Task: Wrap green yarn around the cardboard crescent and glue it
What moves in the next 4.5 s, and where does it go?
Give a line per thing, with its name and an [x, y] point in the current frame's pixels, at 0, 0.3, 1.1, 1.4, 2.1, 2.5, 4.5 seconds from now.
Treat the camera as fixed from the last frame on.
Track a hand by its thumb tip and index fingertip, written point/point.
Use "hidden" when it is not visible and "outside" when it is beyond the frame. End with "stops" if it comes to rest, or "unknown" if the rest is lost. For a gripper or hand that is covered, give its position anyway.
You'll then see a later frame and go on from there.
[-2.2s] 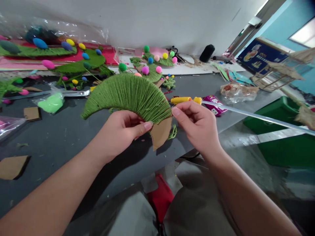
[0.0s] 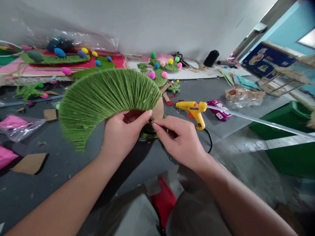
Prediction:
yarn-wrapped cardboard crescent: [114, 90] [114, 91] [135, 78] [144, 78] [113, 81] [104, 86] hidden
loose tangle of green yarn: [148, 133] [148, 133] [148, 133] [148, 133] [148, 133] [148, 133] [161, 96]
left hand: [152, 113]/[151, 112] [151, 112]/[148, 110] [153, 115]/[155, 111] [157, 111]/[157, 106] [148, 102]/[142, 99] [150, 102]/[140, 101] outside
right hand: [156, 128]/[150, 130] [154, 139]/[139, 131] [177, 109]/[175, 113] [173, 104]/[170, 109] [149, 110]/[153, 120] [145, 109]/[146, 117] [171, 52]/[171, 72]

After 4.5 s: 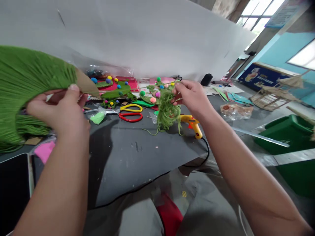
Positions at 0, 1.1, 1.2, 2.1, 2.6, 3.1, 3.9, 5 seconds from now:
yarn-wrapped cardboard crescent: [25, 75] [75, 79] [84, 79] [103, 83] [124, 92] [119, 87] [147, 96] [152, 116]
loose tangle of green yarn: [167, 111] [154, 128] stops
left hand: [83, 87]/[53, 94] [120, 96]/[113, 97] [127, 97]/[122, 97] [133, 96]/[127, 94] [149, 106]/[146, 104] [147, 113]/[144, 112] [156, 122]/[149, 118] [164, 126]/[147, 100]

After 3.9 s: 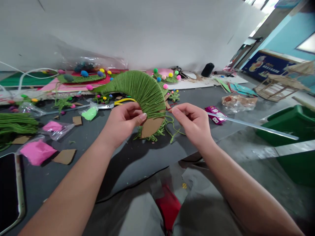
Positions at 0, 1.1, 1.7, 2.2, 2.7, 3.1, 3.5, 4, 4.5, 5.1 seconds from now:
yarn-wrapped cardboard crescent: [138, 87] [144, 110] [130, 116] [135, 146] [144, 135] [137, 134] [139, 152] [143, 149] [139, 132] [142, 153]
left hand: [149, 116]/[142, 113] [157, 121]/[135, 91] [141, 106]/[133, 104] [153, 137]/[150, 125] [157, 125]/[152, 120] [152, 121]/[146, 120] [158, 143]/[157, 134] [160, 141]/[158, 133] [152, 117]/[146, 115] [161, 145]/[159, 136]
right hand: [174, 109]/[172, 115] [162, 117]/[167, 121] [154, 118]/[154, 122] [165, 129]/[166, 127] [164, 127]/[162, 131] [164, 136]/[159, 136] [166, 129]/[166, 130] [169, 125]/[168, 128] [161, 134]/[159, 138] [166, 132]/[167, 133]

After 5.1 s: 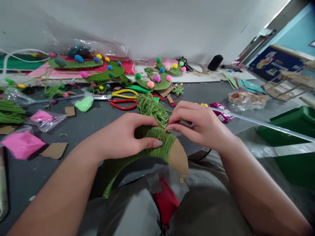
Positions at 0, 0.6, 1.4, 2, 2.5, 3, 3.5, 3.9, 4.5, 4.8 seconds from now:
yarn-wrapped cardboard crescent: [140, 151] [142, 130] [137, 156] [150, 101] [142, 89] [141, 85] [139, 88] [139, 88] [129, 80] [132, 82]
left hand: [163, 143]/[161, 132] [158, 118]/[155, 111] [160, 145]/[161, 135] [167, 148]/[150, 161] [163, 115]/[156, 124] [161, 118]/[157, 118] [159, 118]/[156, 111] [158, 118]/[156, 111] [144, 103]/[140, 103] [149, 105]/[145, 105]
right hand: [170, 129]/[171, 129] [164, 126]/[161, 126] [166, 143]/[166, 144] [175, 115]/[177, 119] [169, 113]/[171, 117] [162, 120]/[159, 114] [161, 118]/[160, 116] [159, 120]/[158, 117] [171, 101]/[174, 115] [179, 153]/[179, 152]

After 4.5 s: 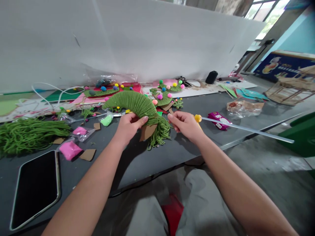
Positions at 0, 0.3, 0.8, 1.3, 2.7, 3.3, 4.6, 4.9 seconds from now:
yarn-wrapped cardboard crescent: [138, 103] [140, 104] [142, 104] stops
yellow hot glue gun: [196, 119] [196, 119] [196, 119] [196, 121] [184, 128] stops
left hand: [148, 117]/[146, 117] [152, 119]/[149, 119] [156, 119]/[154, 119] [157, 120]/[155, 121] [157, 121]/[153, 125] stops
right hand: [167, 115]/[171, 125] [176, 154]/[178, 155] [193, 131]/[200, 127] [190, 128]/[187, 128] [180, 136]/[180, 141] [179, 136]/[181, 145] [181, 138]/[182, 139] [180, 138]/[180, 139]

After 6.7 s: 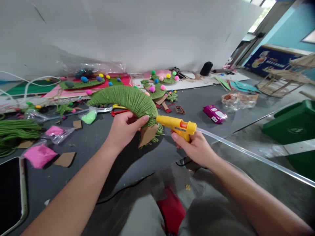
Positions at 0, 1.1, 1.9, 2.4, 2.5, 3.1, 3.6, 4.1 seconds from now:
yarn-wrapped cardboard crescent: [130, 98] [130, 98] [120, 95] [119, 94] [119, 94] [126, 95] [113, 99] [92, 143]
yellow hot glue gun: [179, 126] [191, 119] [190, 115] stops
left hand: [148, 119]/[142, 125] [148, 118]/[146, 120] [141, 110]/[140, 111] [139, 109]/[140, 112] [139, 109]/[139, 112] [145, 114]/[144, 114] [135, 119]/[133, 121] [114, 146]/[110, 156]
right hand: [173, 136]/[174, 139] [184, 126]/[183, 129] [186, 122]/[191, 121] [199, 137]/[216, 140] [195, 144]/[214, 146] [155, 118]/[155, 125] [134, 119]/[147, 125] [156, 139]/[152, 135]

